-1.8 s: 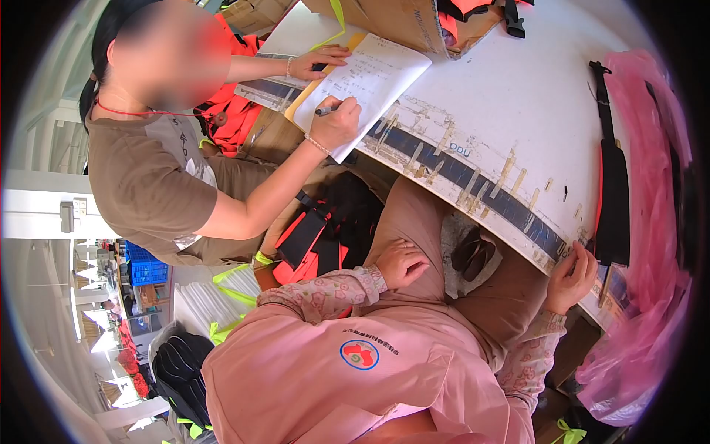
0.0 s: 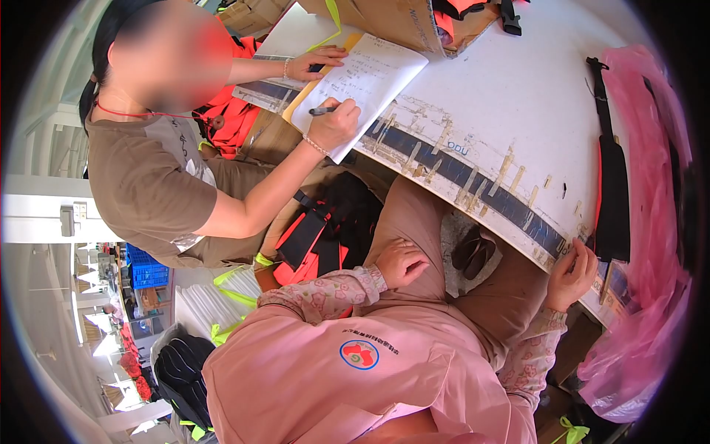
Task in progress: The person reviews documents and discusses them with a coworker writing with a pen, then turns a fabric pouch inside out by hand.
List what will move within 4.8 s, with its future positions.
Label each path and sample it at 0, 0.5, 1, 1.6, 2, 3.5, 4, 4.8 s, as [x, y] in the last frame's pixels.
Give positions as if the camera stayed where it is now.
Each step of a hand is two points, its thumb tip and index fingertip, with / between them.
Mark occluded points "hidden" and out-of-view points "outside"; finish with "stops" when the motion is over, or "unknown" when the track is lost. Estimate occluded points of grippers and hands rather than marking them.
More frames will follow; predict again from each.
left hand: [426, 266]/[424, 264] [426, 265]/[423, 264] [426, 265]/[423, 263] [424, 261]/[424, 259] [423, 260]/[424, 257] [422, 261]/[422, 258] [423, 255]/[427, 248] [409, 285]/[418, 281]

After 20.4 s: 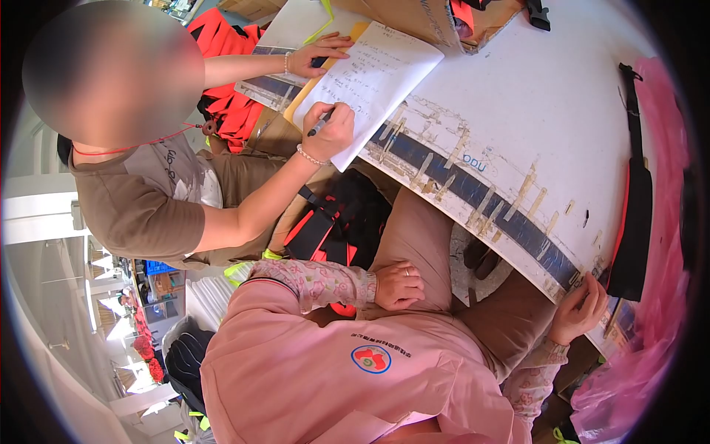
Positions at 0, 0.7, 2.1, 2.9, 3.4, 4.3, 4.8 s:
black and red fabric pouch with strap: [638, 209] [638, 209] [638, 209] [638, 209] [639, 229] [554, 190] [554, 195]
left hand: [414, 300]/[419, 298] [412, 299]/[421, 298] [434, 303]/[436, 299] outside unknown
right hand: [591, 282]/[592, 273] [590, 284]/[592, 273] [588, 290]/[591, 281] [586, 291]/[590, 282] [611, 318]/[621, 307] [539, 282]/[537, 272] [519, 288]/[523, 269]

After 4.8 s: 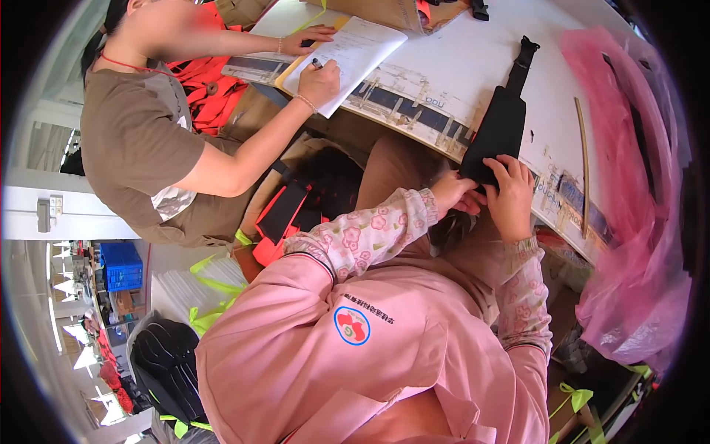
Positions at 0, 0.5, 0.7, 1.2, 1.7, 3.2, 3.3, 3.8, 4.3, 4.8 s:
left hand: [475, 182]/[481, 187] [485, 186]/[491, 188] [487, 182]/[492, 192] [490, 190]/[497, 194] [489, 190]/[487, 205] [483, 179]/[490, 186] [484, 180]/[491, 188] [487, 177]/[490, 185] [480, 158]/[494, 183] [486, 179]/[488, 195]
right hand: [492, 183]/[490, 161] [486, 195]/[488, 176] [486, 190]/[491, 176] [479, 178]/[485, 185] [482, 175]/[484, 181] [494, 187]/[494, 157] [495, 186]/[495, 158] [492, 181]/[489, 169] [489, 193]/[489, 171] [477, 149]/[504, 119]

